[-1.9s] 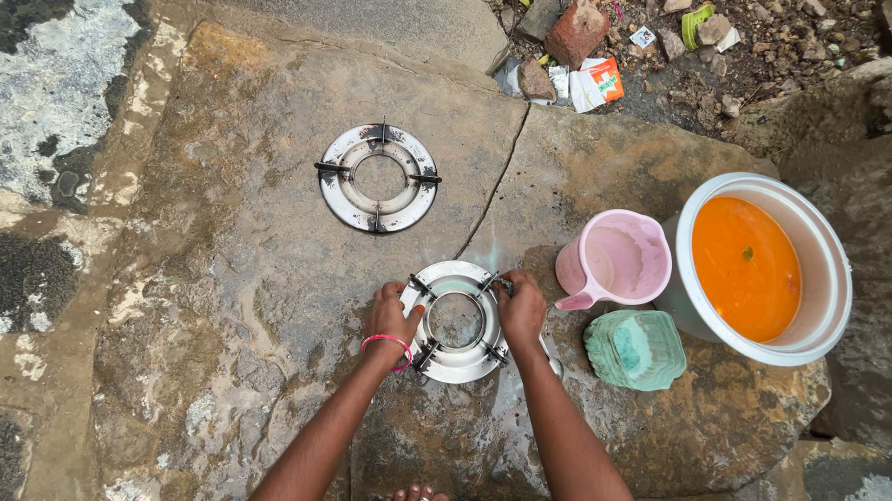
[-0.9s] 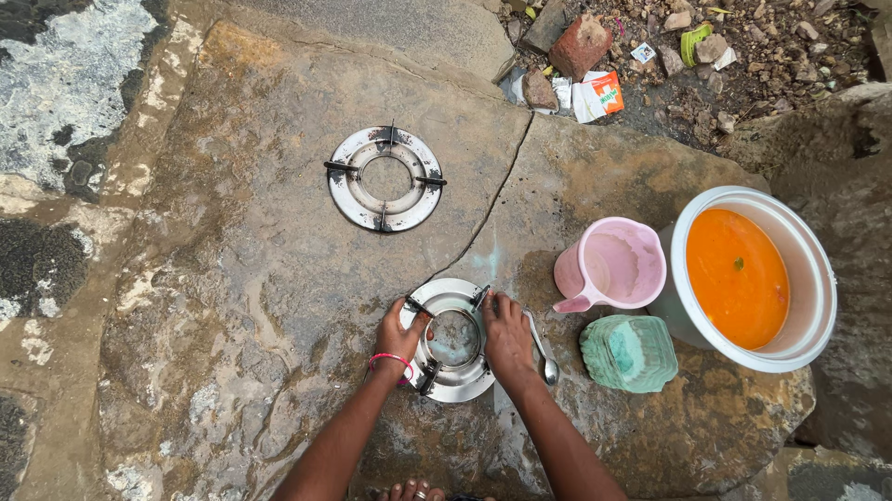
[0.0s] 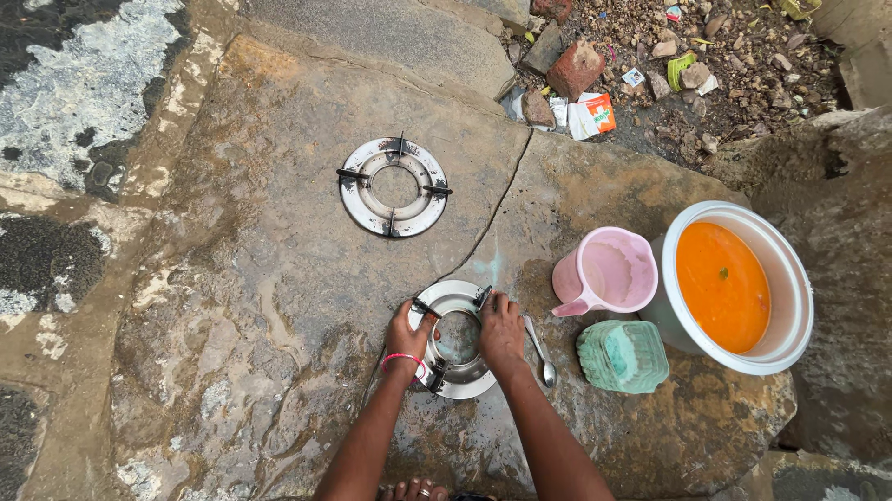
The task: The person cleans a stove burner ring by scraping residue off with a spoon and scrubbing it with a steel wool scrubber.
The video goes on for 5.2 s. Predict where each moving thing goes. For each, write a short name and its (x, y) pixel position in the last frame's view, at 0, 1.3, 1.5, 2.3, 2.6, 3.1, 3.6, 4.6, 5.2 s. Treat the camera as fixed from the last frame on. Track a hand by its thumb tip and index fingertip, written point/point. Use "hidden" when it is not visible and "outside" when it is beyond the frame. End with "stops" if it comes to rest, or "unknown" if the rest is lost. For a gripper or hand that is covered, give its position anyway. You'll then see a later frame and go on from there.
steel wool scrubber: hidden (498, 287) hidden hidden hidden hidden hidden (495, 347) (504, 351)
right hand: (488, 327)/(495, 295) (498, 338)/(487, 300) (494, 322)/(488, 288) (488, 330)/(492, 297) (492, 331)/(493, 296) (483, 340)/(484, 301) (498, 291)/(498, 281) (494, 343)/(492, 335) (496, 349)/(498, 344)

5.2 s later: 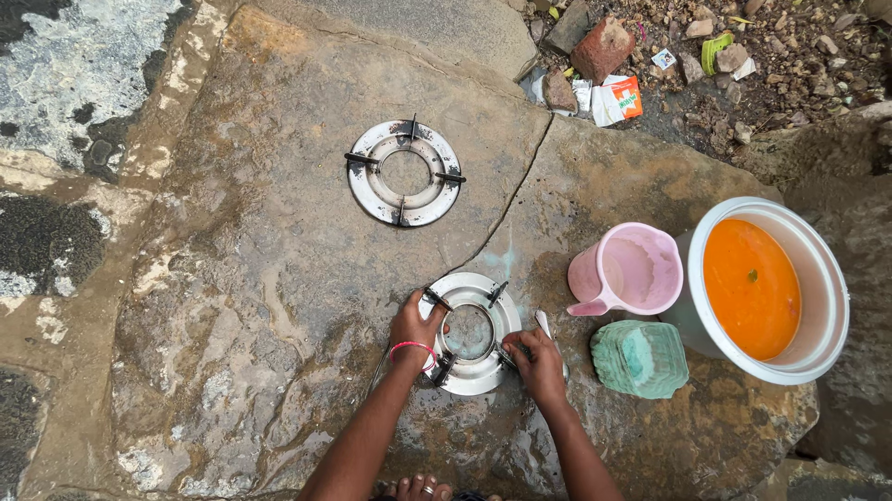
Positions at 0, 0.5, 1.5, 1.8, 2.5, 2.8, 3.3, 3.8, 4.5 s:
steel stove burner ring: (467, 334) (468, 332) (459, 301) (457, 310) (459, 308) (461, 314) (451, 322) (481, 266) (500, 221)
steel wool scrubber: (513, 351) (669, 367) (500, 297) (500, 292) (500, 351) (494, 349) (511, 308) (528, 264) (521, 261)
left hand: (446, 302)/(434, 298) (436, 312)/(427, 294) (438, 291)/(434, 276) (432, 295)/(428, 286) (433, 293)/(427, 283) (435, 301)/(429, 293) (426, 306)/(420, 298) (469, 239)/(463, 250) (483, 194)/(483, 200)
right hand: (505, 349)/(507, 343) (699, 351)/(686, 360) (491, 319)/(491, 306) (491, 305)/(497, 299) (495, 352)/(497, 345) (492, 348)/(494, 343) (487, 336)/(491, 326) (515, 270)/(519, 263) (533, 246)/(526, 254)

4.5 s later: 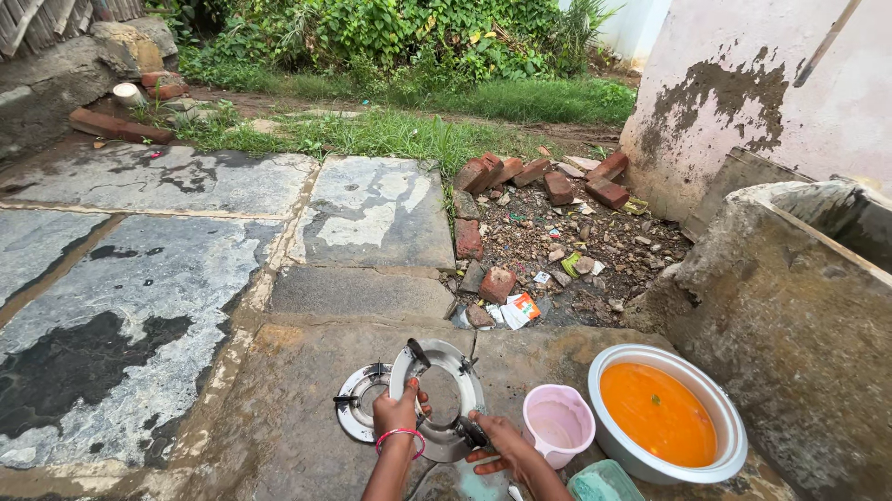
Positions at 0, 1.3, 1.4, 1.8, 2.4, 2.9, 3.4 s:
steel stove burner ring: (438, 399) (439, 419) (436, 416) (440, 416) (434, 398) (417, 376) (442, 371)
steel wool scrubber: (472, 431) (481, 394) (483, 395) (485, 394) (495, 400) (483, 388) (478, 391)
left hand: (419, 382)/(422, 387) (411, 398)/(412, 402) (417, 397)/(417, 401) (414, 389)/(415, 390) (381, 369)/(402, 372) (380, 384)/(397, 379) (425, 380)/(427, 370)
right hand: (475, 415)/(477, 425) (467, 401)/(480, 399) (467, 405)/(471, 401) (468, 395)/(472, 396) (483, 392)/(482, 384) (505, 376)/(497, 379) (463, 402)/(463, 397)

